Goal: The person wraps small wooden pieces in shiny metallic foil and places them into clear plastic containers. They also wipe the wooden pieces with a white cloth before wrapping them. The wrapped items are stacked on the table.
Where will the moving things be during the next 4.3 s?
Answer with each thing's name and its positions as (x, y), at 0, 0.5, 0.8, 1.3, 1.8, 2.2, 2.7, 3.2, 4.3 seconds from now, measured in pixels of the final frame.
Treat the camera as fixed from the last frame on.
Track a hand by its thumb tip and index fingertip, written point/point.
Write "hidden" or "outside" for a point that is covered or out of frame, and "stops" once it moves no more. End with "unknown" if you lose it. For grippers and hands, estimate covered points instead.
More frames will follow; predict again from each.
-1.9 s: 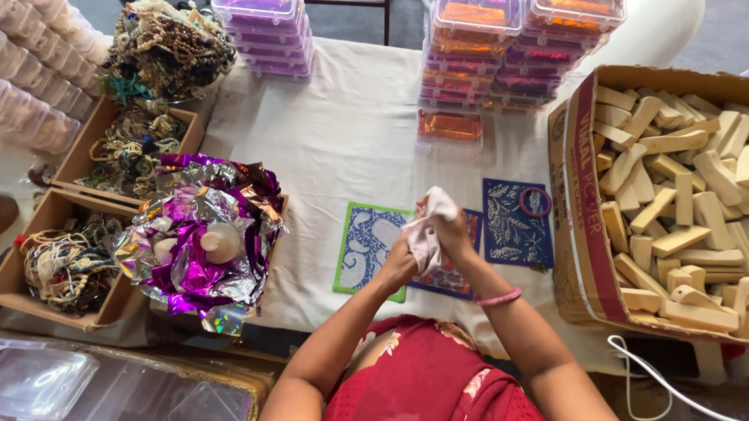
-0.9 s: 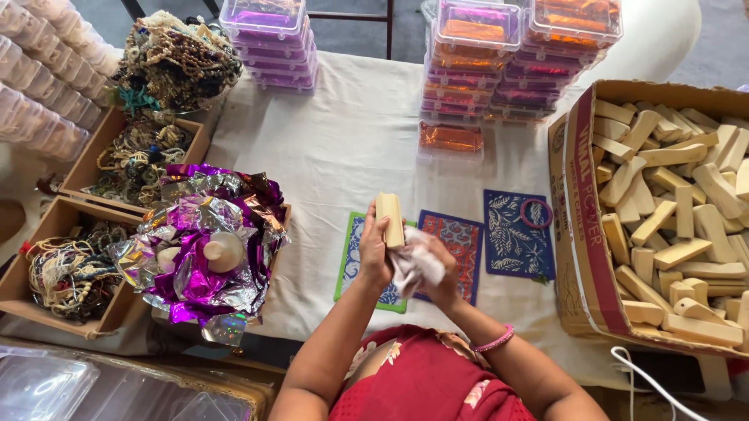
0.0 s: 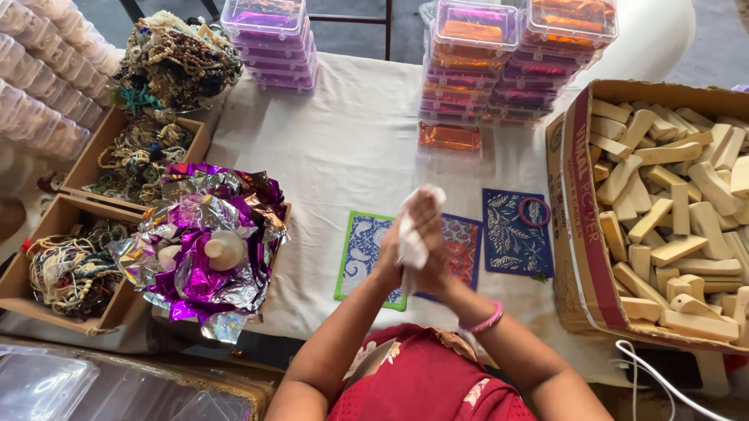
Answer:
white cloth: (413, 234) (428, 257) (427, 237) (427, 236) (407, 235) (412, 244) (418, 273) (400, 241) (425, 230)
left hand: (402, 215)/(421, 206) (405, 229)/(394, 205) (413, 229)/(421, 209) (414, 225)/(413, 204) (397, 227)/(418, 218) (391, 214)/(388, 202) (409, 216)/(391, 209) (397, 248)/(377, 215) (395, 251)/(387, 218)
right hand: (412, 227)/(421, 197) (440, 239)/(436, 213) (411, 245)/(422, 212) (421, 230)/(432, 206) (404, 252)/(398, 218) (405, 265)/(405, 223) (425, 271)/(413, 258) (409, 262)/(395, 235) (408, 256)/(395, 232)

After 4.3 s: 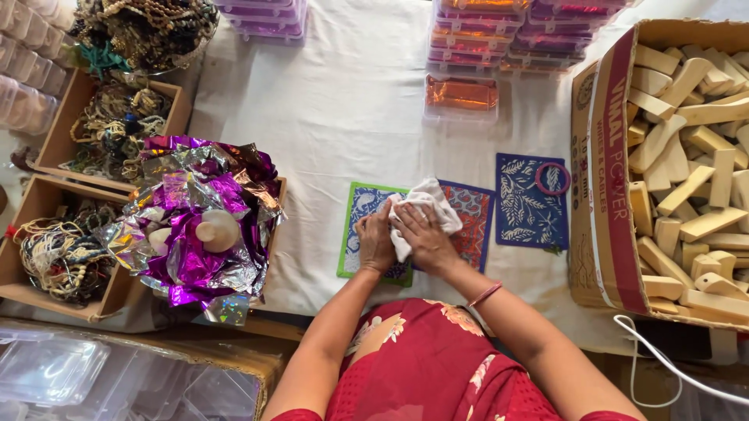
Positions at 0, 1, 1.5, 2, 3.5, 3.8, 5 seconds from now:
white cloth: (426, 210) (438, 196) (450, 185) (453, 192) (420, 224) (479, 194) (470, 207)
pale wooden block: (397, 201) (413, 211) (441, 223) (447, 224) hidden (416, 229) (448, 235)
left hand: (394, 231)/(385, 199) (408, 232)/(401, 209) (433, 218)/(443, 210) (441, 226)/(447, 213) (413, 215)/(432, 210) (411, 212)/(433, 216) (428, 220)/(436, 210)
right hand: (408, 238)/(394, 214) (438, 221)/(442, 197) (459, 187)/(459, 176) (461, 189)/(456, 184) (411, 237)/(409, 210) (467, 190)/(466, 179) (462, 200)/(483, 188)

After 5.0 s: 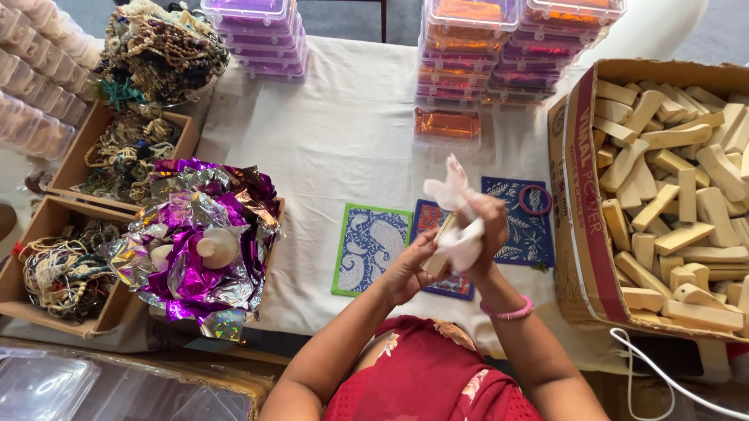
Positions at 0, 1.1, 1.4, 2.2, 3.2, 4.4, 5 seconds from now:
white cloth: (459, 216) (445, 247) (421, 261) (425, 226) (415, 257) (425, 245) (416, 210)
pale wooden block: (441, 248) (403, 222) (396, 220) (414, 258) (405, 251) hidden (423, 243)
left hand: (422, 233)/(430, 224) (398, 219)/(396, 206) (385, 215)/(389, 199) (417, 229)/(431, 225) (407, 226)/(419, 217) (415, 239)/(431, 236) (411, 216)/(426, 214)
right hand: (451, 210)/(470, 198) (427, 235)/(438, 225) (404, 250)/(409, 236) (413, 223)/(424, 199) (404, 255)/(410, 235) (421, 230)/(421, 217) (415, 214)/(427, 185)

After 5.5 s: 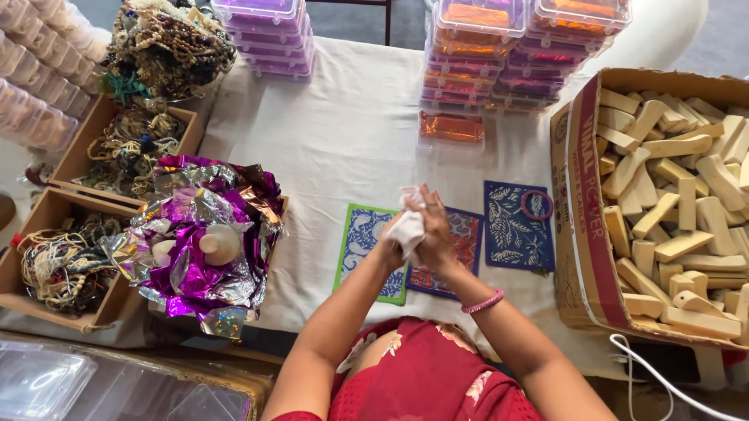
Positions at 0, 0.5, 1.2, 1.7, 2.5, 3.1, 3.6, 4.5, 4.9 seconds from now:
white cloth: (407, 229) (402, 243) (439, 199) (450, 208) (432, 226) (403, 254) (403, 250) (425, 227) (403, 251)
pale wooden block: (425, 227) (427, 213) (416, 232) (420, 237) (404, 225) (425, 213) (427, 215) (404, 252) hidden
left hand: (404, 211)/(421, 205) (409, 215)/(425, 216) (412, 217)/(421, 210) (418, 220)/(429, 213) (407, 217)/(402, 210) (420, 227)/(431, 212) (408, 226)/(425, 217) (374, 230)/(375, 235) (382, 218)/(396, 222)
right hand: (405, 221)/(407, 199) (413, 229)/(412, 217) (436, 197)/(440, 190) (439, 207)/(449, 196) (441, 214)/(429, 207) (399, 256)/(389, 243) (411, 252)/(404, 236) (418, 238)/(411, 226) (397, 267)/(402, 240)

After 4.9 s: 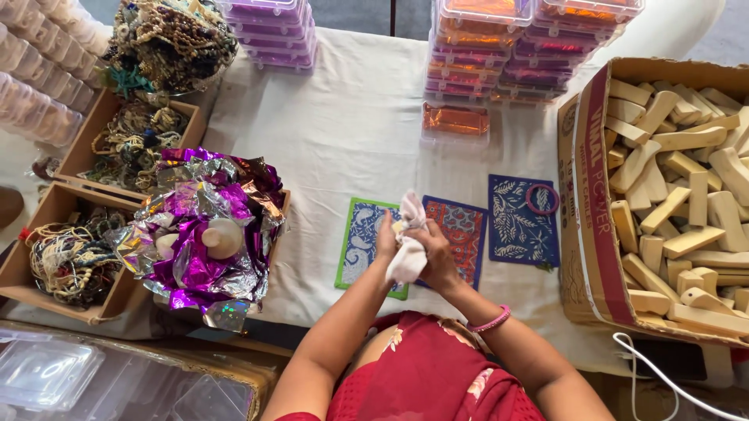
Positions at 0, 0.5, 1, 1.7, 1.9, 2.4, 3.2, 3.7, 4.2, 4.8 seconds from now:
white cloth: (407, 243) (409, 238) (411, 241) (445, 209) (425, 249) (415, 250) (450, 232) (421, 236) (415, 239) (448, 216)
pale wooden block: hidden hidden hidden (432, 250) (429, 249) (424, 244) (416, 238) hidden hidden (424, 250)
left hand: (386, 211)/(400, 216) (387, 201)/(404, 188) (397, 207)/(410, 196) (428, 221)/(444, 218) (412, 216)/(428, 206) (421, 217)/(435, 212) (414, 213)/(411, 214) (406, 211)/(419, 203) (403, 216)/(427, 213) (428, 223)/(442, 215)
right hand: (401, 259)/(405, 233) (400, 249)/(396, 221) (399, 239)/(402, 217) (431, 213)/(436, 196) (409, 239)/(416, 214) (414, 234)/(417, 214) (422, 227)/(435, 215) (400, 241)/(403, 217) (400, 238)/(400, 212) (430, 216)/(436, 204)

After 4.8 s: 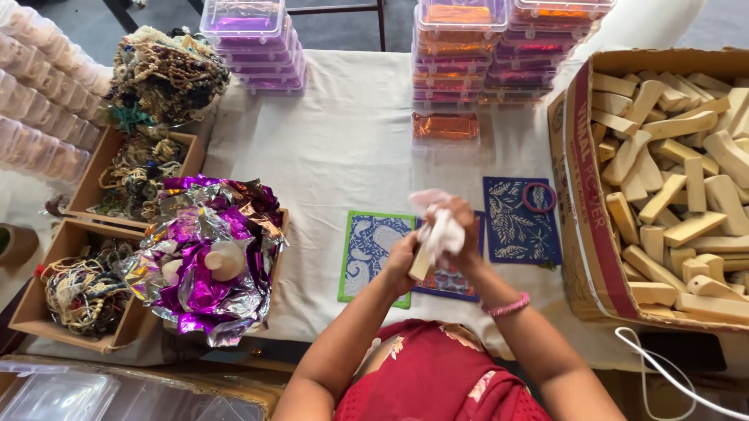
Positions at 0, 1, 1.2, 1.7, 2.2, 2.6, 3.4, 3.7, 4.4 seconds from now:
white cloth: (441, 225) (447, 241) (435, 251) (447, 226) (448, 212) (401, 264) (442, 261) (462, 237) (478, 235)
pale wooden block: (421, 260) (426, 256) (425, 254) (422, 249) (425, 250) (405, 218) (420, 229) (412, 244) (396, 251)
left hand: (423, 233)/(437, 224) (422, 235)/(435, 233) (418, 232)/(432, 227) (422, 227)/(430, 216) (424, 235)/(430, 224) (395, 217)/(407, 217) (423, 241)/(415, 213) (417, 258)/(415, 217) (390, 262)/(382, 233)
right hand: (423, 226)/(428, 214) (437, 226)/(439, 220) (429, 237)/(428, 225) (431, 226)/(438, 202) (429, 208)/(431, 205) (390, 275)/(392, 244) (459, 260)/(453, 233) (451, 255)/(450, 228) (416, 262)/(408, 234)

